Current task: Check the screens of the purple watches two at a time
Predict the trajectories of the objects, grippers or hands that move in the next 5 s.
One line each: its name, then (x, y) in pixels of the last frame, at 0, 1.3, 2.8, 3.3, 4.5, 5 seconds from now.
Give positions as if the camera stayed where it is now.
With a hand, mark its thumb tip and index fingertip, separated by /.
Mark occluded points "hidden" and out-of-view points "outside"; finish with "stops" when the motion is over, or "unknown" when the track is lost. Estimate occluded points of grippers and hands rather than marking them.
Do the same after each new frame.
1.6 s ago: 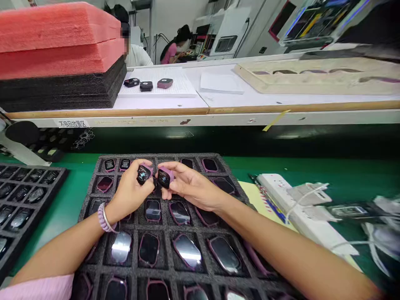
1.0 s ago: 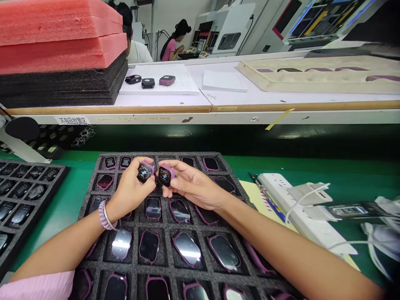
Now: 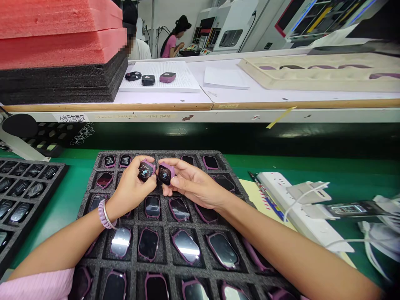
purple smartwatch: (166, 174) (170, 169) stops

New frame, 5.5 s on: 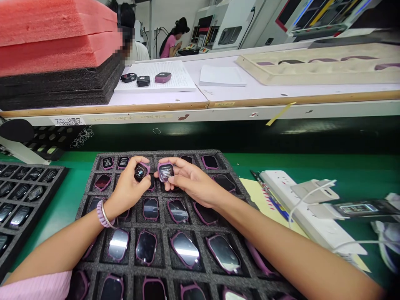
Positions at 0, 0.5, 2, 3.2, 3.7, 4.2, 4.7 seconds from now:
purple smartwatch: (141, 172) (142, 172) (149, 171) (152, 172) stops
left hand: (148, 176)/(148, 163) (149, 176)/(148, 163) (152, 172)/(150, 162) (153, 181)/(153, 163) (158, 173)/(153, 165) (153, 178)/(155, 167) (154, 174)/(153, 166)

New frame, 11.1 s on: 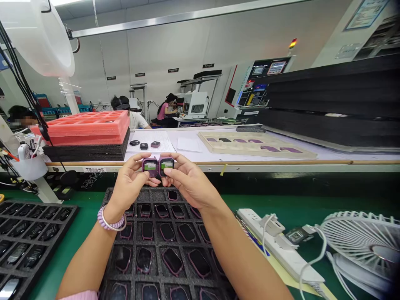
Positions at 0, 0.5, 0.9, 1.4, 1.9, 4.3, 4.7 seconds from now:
purple smartwatch: (151, 167) (150, 161) (147, 135) (146, 127) (140, 128) hidden hidden
purple smartwatch: (167, 167) (166, 160) (162, 134) (162, 128) (163, 130) hidden hidden
left hand: (153, 171)/(150, 154) (151, 165)/(150, 148) (150, 144)/(147, 123) (152, 136)/(146, 112) (149, 137)/(140, 116) unknown
right hand: (162, 172)/(161, 157) (161, 163)/(161, 151) (164, 126)/(159, 126) (163, 131)/(160, 118) (162, 139)/(159, 119) unknown

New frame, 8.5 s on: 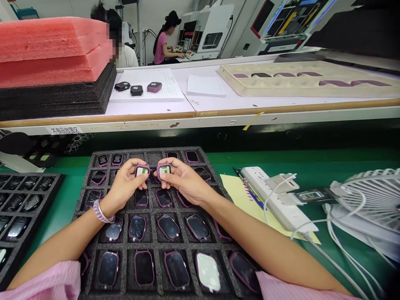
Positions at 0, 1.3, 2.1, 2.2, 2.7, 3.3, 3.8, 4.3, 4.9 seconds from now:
left hand: (151, 173)/(144, 165) (149, 179)/(146, 161) (148, 179)/(146, 161) (148, 179)/(146, 161) (148, 178)/(146, 161) (148, 178)/(146, 161) (148, 178)/(146, 160) (148, 178)/(146, 160) (141, 166)/(144, 161)
right hand: (158, 175)/(159, 164) (161, 169)/(159, 164) (162, 181)/(157, 161) (161, 179)/(157, 161) (163, 166)/(162, 167) (161, 182)/(161, 164) (161, 181)/(161, 163) (162, 181)/(161, 163) (167, 161)/(163, 164)

